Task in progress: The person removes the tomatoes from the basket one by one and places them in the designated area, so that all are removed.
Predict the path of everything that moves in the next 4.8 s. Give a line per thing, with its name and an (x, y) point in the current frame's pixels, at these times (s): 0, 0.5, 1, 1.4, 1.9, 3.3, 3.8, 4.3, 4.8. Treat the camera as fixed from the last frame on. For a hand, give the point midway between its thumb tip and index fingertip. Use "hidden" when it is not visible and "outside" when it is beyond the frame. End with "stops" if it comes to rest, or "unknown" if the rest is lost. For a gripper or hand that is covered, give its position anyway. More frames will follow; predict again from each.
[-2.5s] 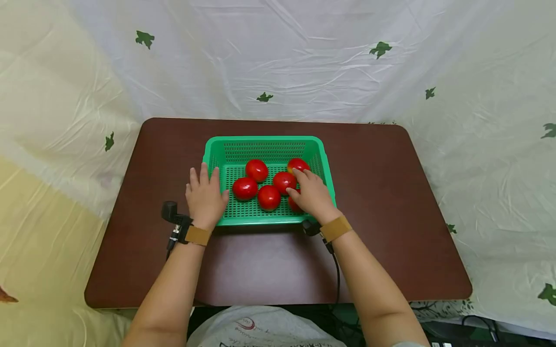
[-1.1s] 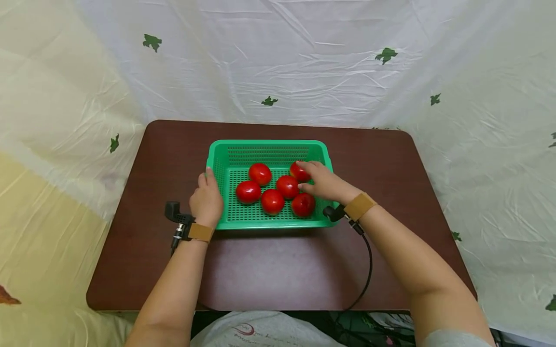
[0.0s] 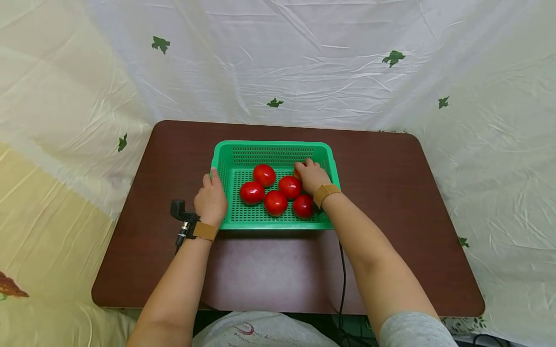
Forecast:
red tomato: (298, 173) (303, 154) (349, 147) (350, 167) (341, 170) (344, 176) stops
right hand: (307, 173) (312, 155) (358, 148) (359, 166) (350, 169) (354, 155) (314, 148) (296, 182) (293, 187)

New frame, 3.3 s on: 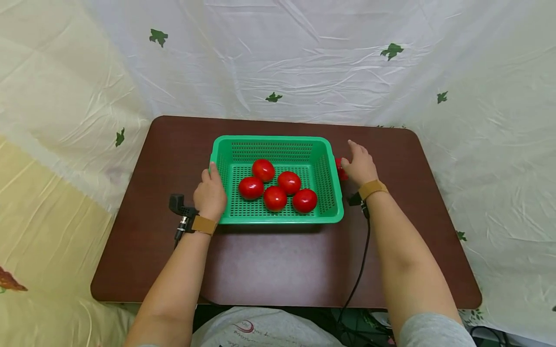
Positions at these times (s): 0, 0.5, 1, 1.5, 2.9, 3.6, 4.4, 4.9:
red tomato: (289, 182) (289, 182) (289, 182) (286, 181) (287, 180) (314, 147) (371, 151) (370, 163)
right hand: (353, 149) (313, 142) (296, 176) (292, 181) (294, 178) (321, 146) (378, 150) (379, 162)

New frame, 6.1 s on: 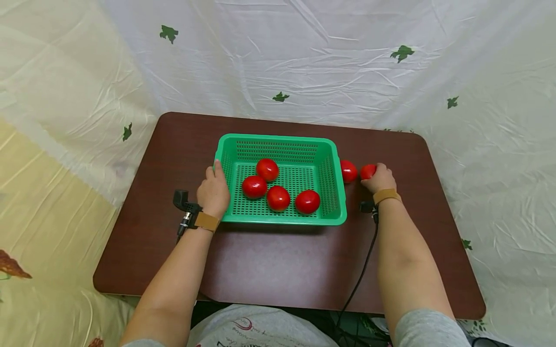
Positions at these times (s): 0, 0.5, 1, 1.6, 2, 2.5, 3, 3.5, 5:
red tomato: (267, 170) (267, 170) (267, 170) (267, 170) (267, 170) (267, 170) (267, 170) (267, 170) (273, 160)
right hand: (377, 173) (375, 172) (375, 170) (380, 156) (358, 139) (336, 135) (294, 141) (278, 152) (280, 159)

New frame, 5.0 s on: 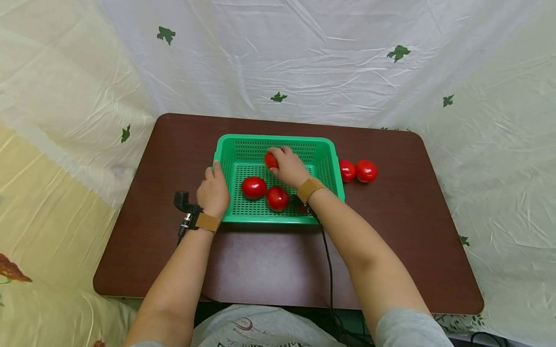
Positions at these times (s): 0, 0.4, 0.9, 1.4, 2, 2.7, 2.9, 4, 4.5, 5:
red tomato: (272, 160) (302, 144) (320, 142) (359, 150) (368, 175) (354, 188) stops
right hand: (279, 159) (308, 144) (327, 141) (365, 148) (375, 173) (362, 186) stops

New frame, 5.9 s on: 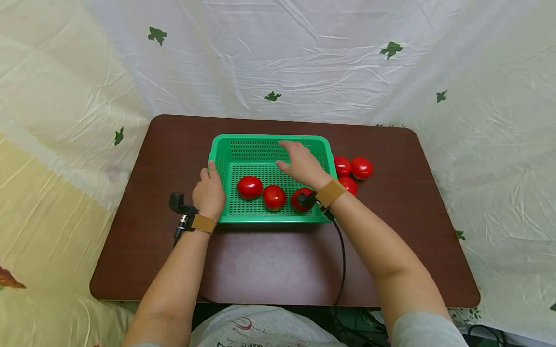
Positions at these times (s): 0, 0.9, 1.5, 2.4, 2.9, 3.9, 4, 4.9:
red tomato: (249, 188) (249, 186) (248, 184) (282, 156) (289, 154) (342, 150) (349, 149) (385, 168)
right hand: (288, 153) (258, 186) (256, 185) (288, 157) (296, 154) (349, 148) (357, 148) (390, 167)

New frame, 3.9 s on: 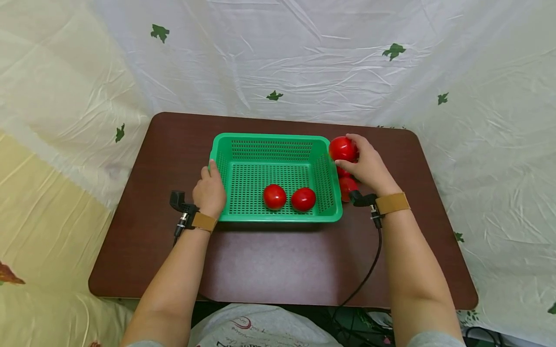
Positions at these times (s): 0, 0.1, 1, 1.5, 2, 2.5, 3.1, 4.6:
red tomato: (343, 150) (351, 150) (386, 170) (382, 177) (377, 178) (371, 180) (368, 185) (369, 186)
right hand: (350, 149) (358, 149) (390, 168) (387, 175) (383, 177) (378, 179) (375, 184) (379, 182)

